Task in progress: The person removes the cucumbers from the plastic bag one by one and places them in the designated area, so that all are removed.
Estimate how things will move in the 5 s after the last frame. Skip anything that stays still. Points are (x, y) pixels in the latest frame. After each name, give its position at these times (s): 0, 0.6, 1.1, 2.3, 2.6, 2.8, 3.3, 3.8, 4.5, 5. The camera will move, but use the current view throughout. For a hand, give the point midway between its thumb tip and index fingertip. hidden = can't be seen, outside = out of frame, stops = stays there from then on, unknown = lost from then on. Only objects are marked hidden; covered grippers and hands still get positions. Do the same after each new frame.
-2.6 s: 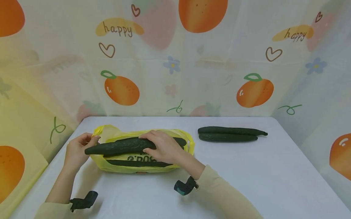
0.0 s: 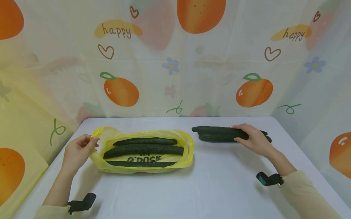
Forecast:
dark green cucumber: (231, 133) (235, 142) stops
right hand: (230, 134) (232, 142) (232, 143) (233, 143) (233, 142) (233, 141) (234, 135) (227, 131) (206, 128) (186, 132)

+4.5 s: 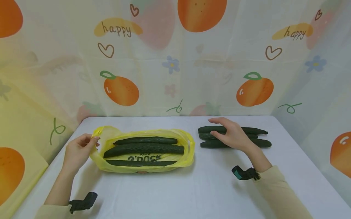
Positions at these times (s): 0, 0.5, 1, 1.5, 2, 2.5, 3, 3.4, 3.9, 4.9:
right hand: (207, 128) (186, 131) (167, 133) (153, 135) (145, 136) (143, 138) (141, 141) (142, 143) (141, 147) (141, 150)

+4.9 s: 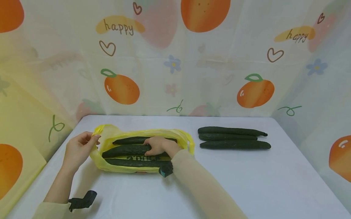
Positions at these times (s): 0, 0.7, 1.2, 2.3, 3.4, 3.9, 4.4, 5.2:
long dark green cucumber: (143, 150) (144, 148) (145, 148) (146, 146) (148, 145) (151, 146) (148, 142) (134, 131)
right hand: (141, 149) (141, 148) (142, 148) (141, 147) (143, 145) (148, 146) (149, 142) (140, 132)

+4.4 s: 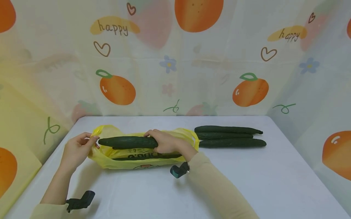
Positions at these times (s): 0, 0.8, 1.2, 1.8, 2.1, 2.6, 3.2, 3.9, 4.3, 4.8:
long dark green cucumber: (145, 142) (129, 131) (140, 130) (169, 125) (183, 120) (212, 119) (237, 123) (246, 142) (244, 148) (241, 149)
right hand: (146, 143) (136, 132) (142, 130) (168, 125) (184, 121) (210, 120) (234, 124) (244, 143) (239, 148) (236, 149)

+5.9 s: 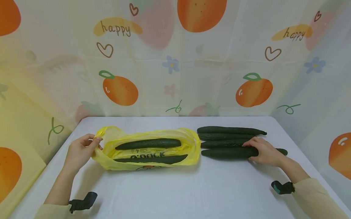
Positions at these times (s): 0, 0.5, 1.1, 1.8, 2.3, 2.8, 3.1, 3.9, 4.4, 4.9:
right hand: (242, 153) (242, 153) (242, 154) (242, 153) (242, 150) (235, 143) (226, 139) (201, 134) (181, 138) (159, 146)

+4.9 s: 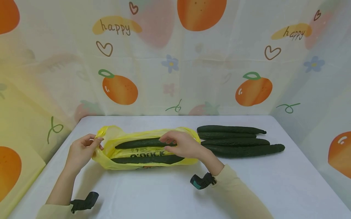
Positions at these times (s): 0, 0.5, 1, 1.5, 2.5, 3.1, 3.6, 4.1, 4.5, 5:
dark green cucumber: (149, 159) (149, 159) (149, 160) (149, 161) (146, 153) (142, 149) (141, 146) (154, 141) (174, 139) (198, 137)
right hand: (159, 145) (148, 153) (142, 159) (141, 162) (143, 153) (139, 149) (139, 146) (153, 141) (170, 138) (192, 137)

